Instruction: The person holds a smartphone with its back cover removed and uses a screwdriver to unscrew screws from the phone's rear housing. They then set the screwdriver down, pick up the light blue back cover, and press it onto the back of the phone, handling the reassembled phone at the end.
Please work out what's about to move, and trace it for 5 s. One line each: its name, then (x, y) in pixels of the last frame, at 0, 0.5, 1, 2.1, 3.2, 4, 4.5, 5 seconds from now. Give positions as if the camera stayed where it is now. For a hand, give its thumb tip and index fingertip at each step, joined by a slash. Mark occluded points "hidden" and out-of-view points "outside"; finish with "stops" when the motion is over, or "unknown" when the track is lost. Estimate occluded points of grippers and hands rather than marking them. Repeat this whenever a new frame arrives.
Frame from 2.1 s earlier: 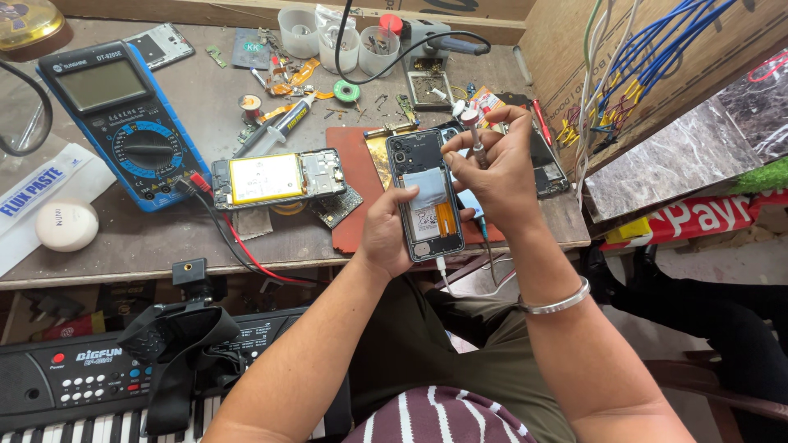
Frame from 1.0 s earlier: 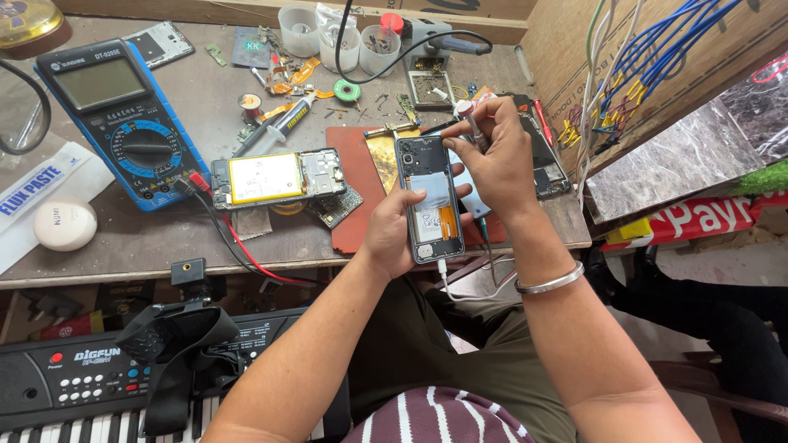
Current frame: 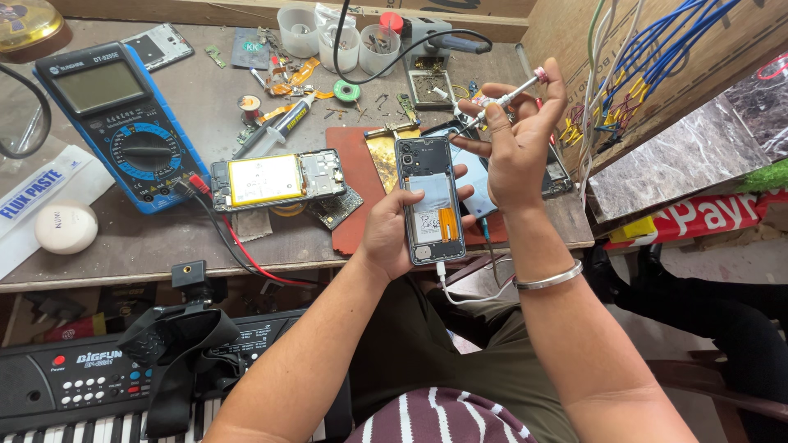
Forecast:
smartphone without back cover: (431, 201) (430, 200) (431, 202) (432, 202) (432, 203) (429, 201) (409, 191) (410, 189)
silver screwdriver with pink cap: (500, 103) (498, 104) (491, 104) (481, 115) (490, 120) (488, 104) (517, 158) hidden
left hand: (419, 191)/(450, 159) (419, 192)/(451, 161) (422, 192)/(452, 162) (422, 194)/(455, 165) (421, 195)/(454, 167) (416, 198)/(453, 166) (397, 199)/(421, 146) (365, 168)/(414, 137)
right hand: (490, 83)/(557, 31) (482, 87)/(554, 32) (465, 89)/(533, 36) (485, 83)/(504, 63) (485, 89)/(527, 71) (472, 109)/(530, 53) (511, 160)/(515, 132) (472, 149)/(475, 125)

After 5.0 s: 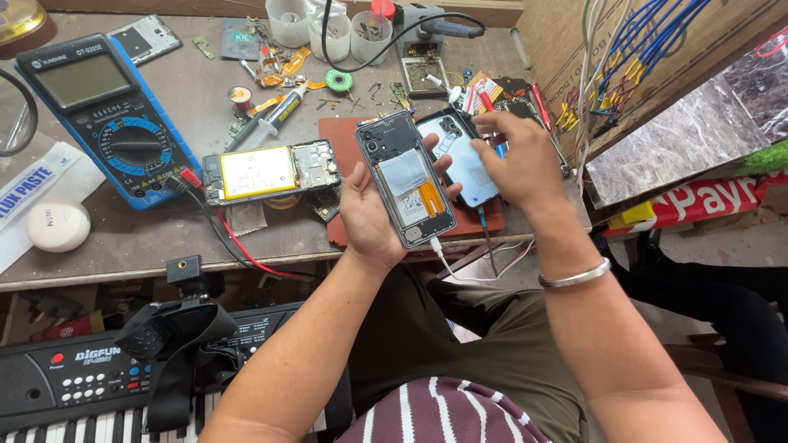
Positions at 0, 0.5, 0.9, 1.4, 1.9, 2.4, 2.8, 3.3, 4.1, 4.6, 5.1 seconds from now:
smartphone without back cover: (406, 180) (417, 180) (468, 208) (490, 238) (495, 244) (490, 239) stops
small SIM card tray: hidden hidden hidden (496, 193) (514, 203) (525, 200) (516, 199) (510, 195) (549, 181) (517, 193) (509, 193)
left hand: (361, 159)/(409, 126) (395, 157)/(419, 136) (450, 195)/(449, 148) (482, 235)/(477, 208) (488, 240)/(455, 222) (470, 232)/(432, 217) stops
right hand: (468, 138)/(471, 113) (439, 145)/(443, 118) (489, 138)/(507, 107) (505, 181)/(503, 163) (518, 192)/(517, 181) (545, 193)/(557, 191) (531, 196)/(542, 192) (518, 203)/(527, 193) (564, 192)/(583, 160) (530, 197)/(547, 185) (518, 204)/(521, 184)

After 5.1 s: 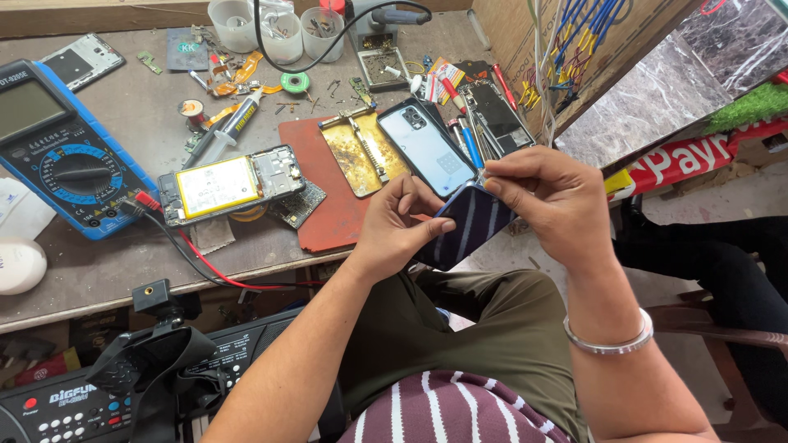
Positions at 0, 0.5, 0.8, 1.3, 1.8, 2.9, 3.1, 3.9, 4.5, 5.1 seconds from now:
smartphone without back cover: (465, 225) (463, 222) (461, 222) (459, 225) (429, 197) (394, 183) stops
left hand: (449, 221)/(408, 209) (445, 218)/(406, 208) (443, 216)/(406, 206) (444, 214)/(408, 206) (452, 232)/(409, 173) (388, 170)/(394, 159) (389, 169)/(393, 160) (393, 167)/(393, 156) stops
right hand: (493, 188)/(493, 167) (480, 199)/(484, 169) (468, 207)/(473, 176) (466, 194)/(470, 169) (425, 166)/(446, 130) (448, 190)/(463, 158) (446, 191)/(470, 155) (427, 190)/(463, 142) (449, 184)/(462, 133) (444, 183)/(468, 127)

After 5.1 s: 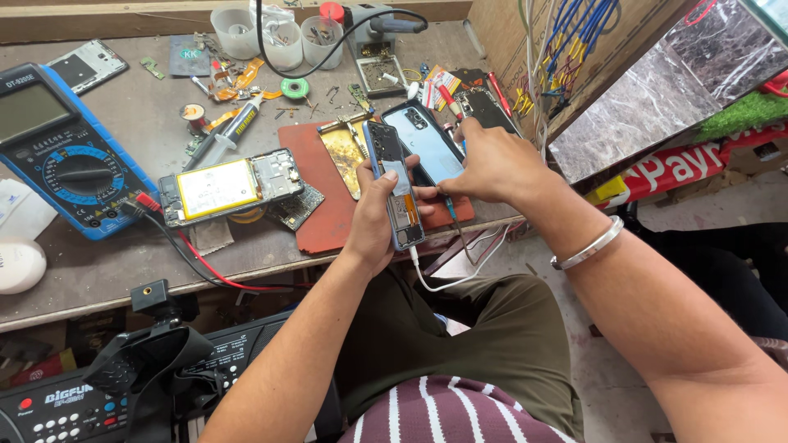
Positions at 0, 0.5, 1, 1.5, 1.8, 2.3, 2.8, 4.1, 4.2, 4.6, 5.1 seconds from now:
smartphone without back cover: (394, 185) (395, 183) (398, 183) (395, 185) (394, 183) (387, 184) (363, 173) (411, 198) stops
light blue phone back cover: (427, 145) (425, 135) (427, 126) (411, 130) (410, 128) (392, 121) stops
left hand: (392, 169)/(392, 160) (391, 163)/(398, 153) (397, 168)/(404, 146) (392, 172)/(398, 146) (389, 170)/(399, 147) (382, 171)/(386, 158) (339, 165)/(373, 136) (396, 187)/(419, 164) (398, 185)/(423, 164) (403, 188)/(422, 163) (408, 188)/(419, 154)
right hand: (441, 188)/(464, 134) (443, 182)/(451, 141) (442, 158)/(439, 131) (424, 155)/(416, 138) (421, 149)/(414, 141) (452, 158)/(454, 147) (471, 200)/(465, 187) (430, 180)/(472, 156) (426, 173)/(465, 149) (404, 132)/(435, 113) (394, 128)/(425, 102)

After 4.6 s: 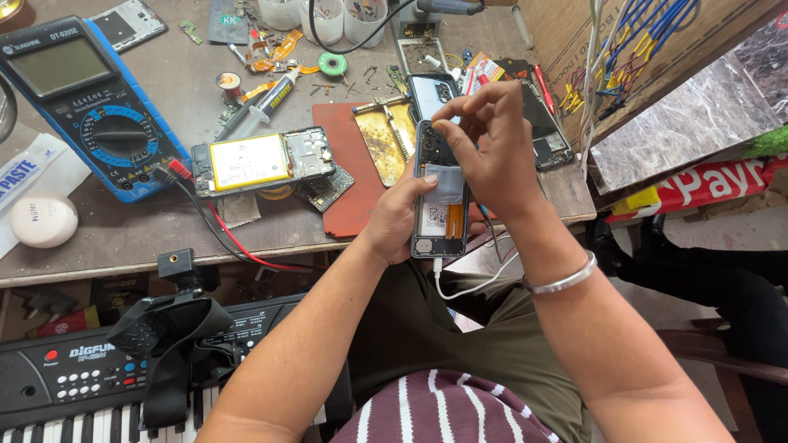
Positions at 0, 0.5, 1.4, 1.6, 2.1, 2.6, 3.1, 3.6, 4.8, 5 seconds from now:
silver screwdriver with pink cap: (500, 135) (500, 135) (500, 135) (500, 135) (500, 135) (495, 145) (510, 151) (523, 87) (474, 94) (464, 95)
left hand: (431, 178)/(452, 153) (436, 178)/(450, 144) (430, 172)/(462, 160) (427, 171)/(466, 156) (423, 170)/(465, 153) (418, 169)/(470, 156) (415, 169)/(464, 153) (423, 173)/(459, 146) (424, 176)/(453, 160) (426, 177)/(455, 163)
right hand: (439, 119)/(475, 102) (429, 114)/(466, 90) (419, 110)/(447, 84) (442, 90)/(464, 76) (522, 133)/(532, 116) (483, 143)/(492, 118) (486, 139)/(507, 105) (522, 89)/(539, 58) (455, 106)/(525, 52) (442, 111)/(499, 56)

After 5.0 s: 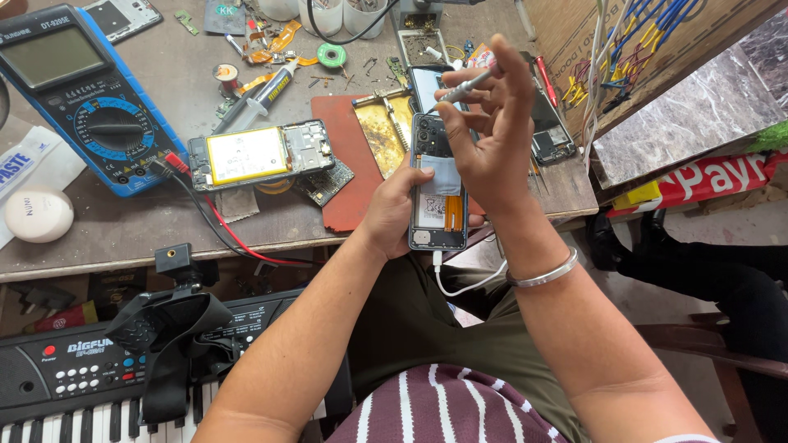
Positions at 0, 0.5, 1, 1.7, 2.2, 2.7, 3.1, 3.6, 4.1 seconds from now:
smartphone without back cover: (438, 182) (440, 185) (440, 185) (421, 173) (382, 162) (383, 162) (388, 162) (401, 164) (406, 167)
silver screwdriver with pink cap: (465, 87) (452, 91) (461, 81) (565, 92) (514, 136) (507, 134) (501, 132) (492, 130) (492, 130)
light blue phone back cover: (428, 94) (428, 94) (428, 94) (428, 94) (428, 94) (428, 94) (447, 111) stops
left hand: (426, 171)/(455, 157) (428, 171)/(454, 153) (429, 173)/(455, 154) (410, 175)/(445, 133) (363, 158)/(391, 118) (363, 157)/(393, 117) (371, 151)/(397, 114) (387, 143)/(423, 115) (398, 148)/(422, 119)
right hand: (442, 104)/(501, 47) (464, 75)/(478, 45) (455, 83)/(491, 38) (562, 82)/(608, 43) (516, 144)/(513, 110) (467, 151)/(477, 119) (432, 163)/(456, 131) (453, 150)/(462, 141) (465, 147)/(467, 140)

